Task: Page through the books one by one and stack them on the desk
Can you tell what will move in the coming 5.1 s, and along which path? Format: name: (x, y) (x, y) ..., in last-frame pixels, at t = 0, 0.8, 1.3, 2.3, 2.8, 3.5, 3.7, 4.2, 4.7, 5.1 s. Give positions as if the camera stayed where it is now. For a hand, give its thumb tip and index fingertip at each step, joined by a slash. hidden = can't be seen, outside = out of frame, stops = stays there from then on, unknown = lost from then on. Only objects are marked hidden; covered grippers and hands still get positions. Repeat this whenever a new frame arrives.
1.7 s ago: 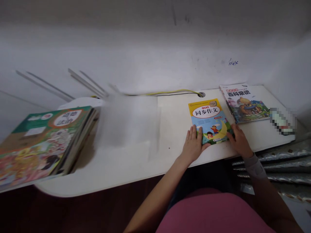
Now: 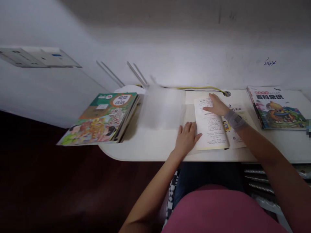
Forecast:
yellow and blue composition book: (222, 123) (235, 118) (236, 121) (226, 125) (227, 127) (228, 127) (228, 127) (225, 126) (221, 126) (221, 127)
clear plastic book cover: (191, 123) (205, 126) (205, 126) (205, 126) (194, 123) (194, 125) (194, 126) (191, 124) (188, 127) (188, 126)
left hand: (200, 134)/(194, 124) (226, 112)/(226, 118) (226, 114)/(225, 120) (200, 132)/(194, 123) (203, 132)/(193, 122) (201, 133)/(193, 120) (199, 134)/(192, 120) (197, 135)/(192, 123) (194, 139)/(186, 128) (190, 138)/(182, 126)
right hand: (204, 109)/(208, 94) (227, 130)/(233, 109) (238, 127)/(238, 109) (203, 118)/(200, 107) (203, 111)/(204, 104) (204, 111)/(206, 106) (204, 111)/(206, 106) (200, 109)/(203, 104) (206, 114)/(206, 102) (205, 126)/(207, 110)

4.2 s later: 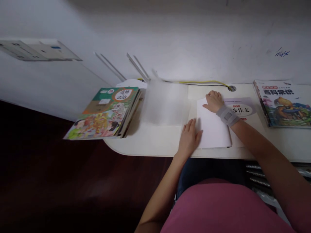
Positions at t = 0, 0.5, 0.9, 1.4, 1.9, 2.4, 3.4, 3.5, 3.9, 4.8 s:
yellow and blue composition book: (228, 123) (225, 123) (224, 123) (223, 123) (224, 123) (223, 124) (224, 124) (222, 123) (222, 124) (241, 119)
clear plastic book cover: (194, 121) (191, 124) (191, 123) (191, 124) (192, 124) (192, 125) (189, 124) (190, 125) (192, 126) (248, 120)
left hand: (200, 131)/(195, 120) (197, 136)/(189, 124) (193, 135)/(185, 122) (192, 134)/(184, 123) (193, 134)/(185, 123) (191, 142)/(184, 127) (192, 146)/(188, 137) (182, 139)/(184, 132) (184, 129)/(184, 127) (263, 133)/(258, 114)
right hand: (203, 105)/(206, 99) (209, 110)/(210, 97) (209, 122)/(211, 105) (209, 120)/(213, 106) (206, 141)/(208, 119) (205, 143)/(206, 126) (185, 110)/(182, 102) (185, 108)/(182, 101) (186, 113)/(181, 114) (255, 104)/(252, 102)

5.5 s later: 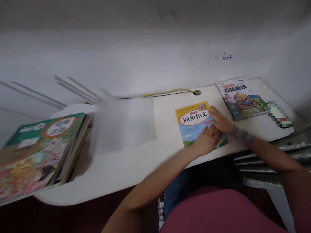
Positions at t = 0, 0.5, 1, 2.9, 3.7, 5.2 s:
yellow and blue composition book: (199, 126) (198, 126) (199, 130) (242, 95) (237, 98) (237, 98)
clear plastic book cover: (203, 126) (203, 126) (201, 130) (242, 95) (237, 98) (237, 98)
clear plastic book cover: hidden hidden hidden hidden (128, 126) (180, 137)
left hand: (219, 142)/(220, 132) (223, 152)/(228, 143) (199, 135)/(200, 127) (233, 95)/(228, 87) (140, 138)/(138, 134) (145, 161)/(149, 150)
right hand: (213, 120)/(206, 114) (198, 113)/(194, 107) (211, 130)/(210, 120) (221, 139)/(217, 134) (212, 145)/(210, 140) (213, 144)/(207, 137)

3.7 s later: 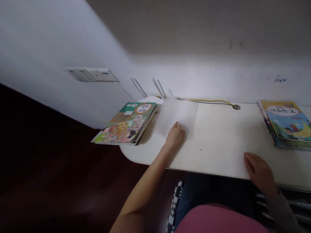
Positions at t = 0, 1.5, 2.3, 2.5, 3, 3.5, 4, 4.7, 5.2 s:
green illustrated textbook: (126, 122) (126, 122) (133, 122) (132, 122) (111, 98) (227, 127) (241, 129) (208, 133) (203, 134)
clear plastic book cover: (177, 119) (213, 141) (209, 141) (209, 141) (209, 141) (209, 141) (210, 134) (197, 137) (193, 137)
left hand: (183, 131)/(182, 128) (183, 151)/(187, 143) (118, 119)/(110, 127) (115, 121)/(106, 132) (71, 115)/(60, 110) unknown
right hand: (245, 162)/(243, 155) (245, 161)/(240, 152) (239, 161)/(237, 150) (238, 162)/(236, 151) (232, 162)/(230, 150) (243, 142)/(247, 127) (257, 131)/(255, 118) (198, 132)/(194, 132) (187, 138)/(184, 136)

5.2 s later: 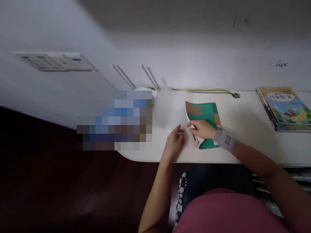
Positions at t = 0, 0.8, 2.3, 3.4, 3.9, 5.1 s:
green illustrated textbook: (203, 124) (205, 122) (215, 125) (222, 124) (220, 124) (224, 123)
left hand: (181, 134)/(181, 125) (209, 141)/(209, 128) (253, 151)/(249, 135) (235, 135)/(229, 120) (241, 139)/(233, 123) (248, 141)/(241, 124)
right hand: (190, 129)/(186, 128) (216, 127)/(213, 125) (250, 141)/(246, 130) (251, 136)/(249, 126) (249, 136)/(248, 123) (248, 137)/(248, 124)

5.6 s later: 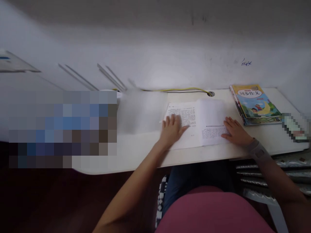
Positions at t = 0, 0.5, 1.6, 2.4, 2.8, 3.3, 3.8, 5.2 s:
green illustrated textbook: (197, 124) (196, 126) (200, 126) (203, 125) (202, 126) (213, 118) (219, 122) (219, 124)
clear plastic book cover: hidden hidden hidden hidden (166, 126) (196, 115) (176, 127) (184, 126)
left hand: (188, 127)/(179, 116) (169, 135)/(162, 125) (170, 134)/(163, 126) (169, 134)/(161, 126) (161, 130)/(161, 132) (186, 107)/(189, 111) (152, 129)/(150, 132) (209, 140)/(201, 128)
right hand: (221, 134)/(222, 121) (190, 138)/(191, 124) (197, 137)/(198, 124) (200, 136)/(201, 123) (196, 142)/(198, 129) (205, 113)/(201, 99) (234, 124)/(229, 114) (231, 124)/(227, 115)

